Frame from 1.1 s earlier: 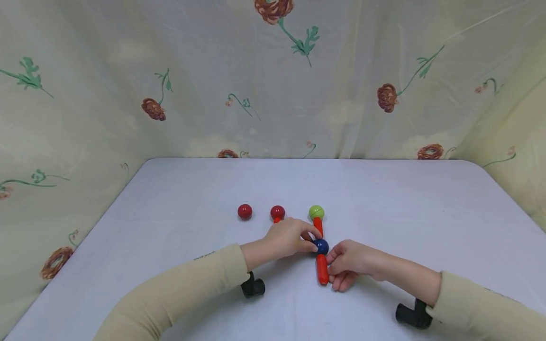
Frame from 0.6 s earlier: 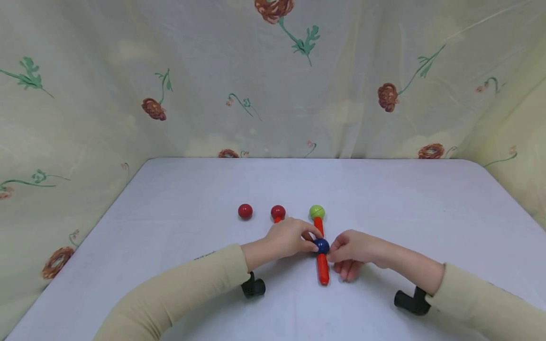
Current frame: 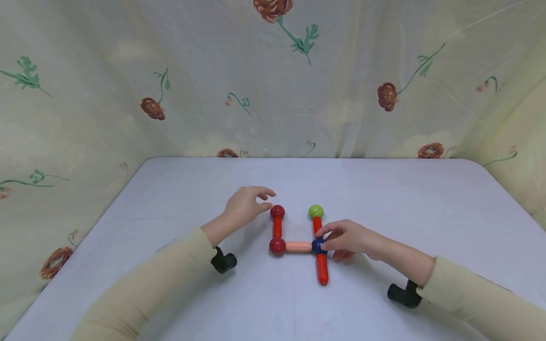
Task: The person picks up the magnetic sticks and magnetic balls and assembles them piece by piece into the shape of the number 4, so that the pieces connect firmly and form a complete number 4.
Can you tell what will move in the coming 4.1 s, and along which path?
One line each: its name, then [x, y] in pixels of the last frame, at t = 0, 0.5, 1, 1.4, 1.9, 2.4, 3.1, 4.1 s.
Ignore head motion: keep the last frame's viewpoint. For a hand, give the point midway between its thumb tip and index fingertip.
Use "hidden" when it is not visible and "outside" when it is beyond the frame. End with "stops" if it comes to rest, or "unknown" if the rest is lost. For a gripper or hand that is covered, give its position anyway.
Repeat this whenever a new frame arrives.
red magnetic ball: [244, 210] [243, 209] [255, 220] [266, 235] [294, 273] [314, 289] [322, 292] [322, 292]
left hand: [279, 201] [257, 207] [265, 216] [277, 234] [303, 267] [321, 285] [329, 287] [317, 269]

